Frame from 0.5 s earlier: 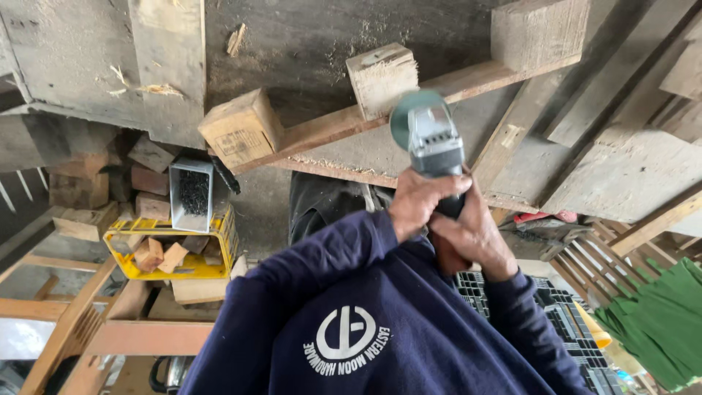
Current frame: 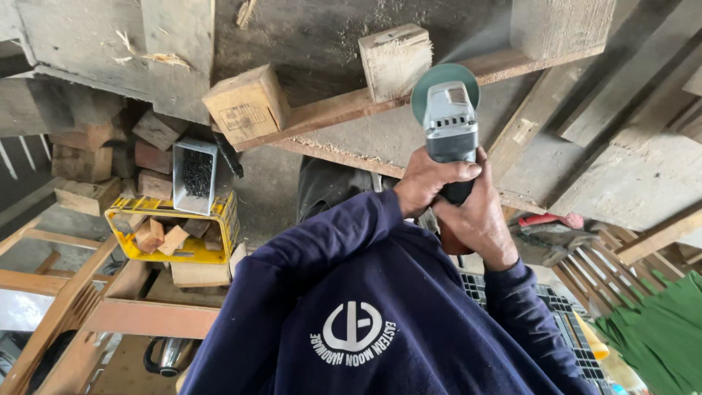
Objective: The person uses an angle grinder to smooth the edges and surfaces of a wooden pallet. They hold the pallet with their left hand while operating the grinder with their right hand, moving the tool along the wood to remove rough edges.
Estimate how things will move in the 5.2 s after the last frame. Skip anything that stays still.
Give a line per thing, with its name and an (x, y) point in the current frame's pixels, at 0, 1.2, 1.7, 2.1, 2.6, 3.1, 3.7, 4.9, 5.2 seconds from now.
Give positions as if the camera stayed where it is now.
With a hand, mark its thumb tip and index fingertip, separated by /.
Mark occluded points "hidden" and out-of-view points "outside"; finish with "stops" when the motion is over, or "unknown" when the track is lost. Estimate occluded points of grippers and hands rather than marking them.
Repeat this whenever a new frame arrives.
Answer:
angle grinder with green disc: (452, 143) (603, 131) (601, 110) (625, 94) (629, 82) (618, 104) (620, 107) (606, 95) (613, 98)
left hand: (472, 174)/(472, 158) (621, 163)/(614, 148) (632, 133)/(617, 124) (660, 119)/(651, 107) (672, 111)/(662, 104) (663, 116)/(653, 106) (660, 121)/(656, 113) (645, 108)/(638, 97) (654, 115)/(648, 100)
right hand: (437, 201)/(470, 144) (577, 178)/(619, 133) (586, 160)/(615, 105) (614, 148)/(624, 102) (615, 147)/(617, 107) (612, 151)/(614, 112) (611, 157)/(623, 109) (599, 146)/(619, 91) (609, 148)/(621, 99)

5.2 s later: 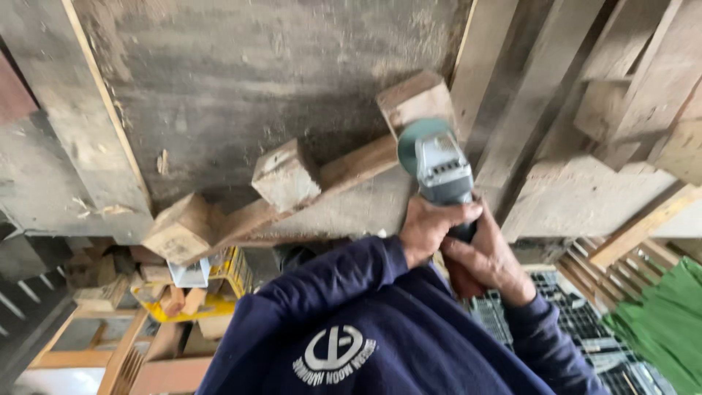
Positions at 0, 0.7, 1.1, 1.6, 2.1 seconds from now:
angle grinder with green disc: (445, 183) (435, 189) (422, 178) (425, 194) (483, 164)
left hand: (477, 196)/(476, 179) (462, 206)/(461, 193) (452, 211)/(452, 202) (454, 210)/(454, 197) (503, 195)/(502, 182)
right hand: (445, 232)/(458, 178) (433, 241)/(450, 181) (422, 243)/(442, 181) (423, 243)/(440, 183) (468, 219)/(501, 167)

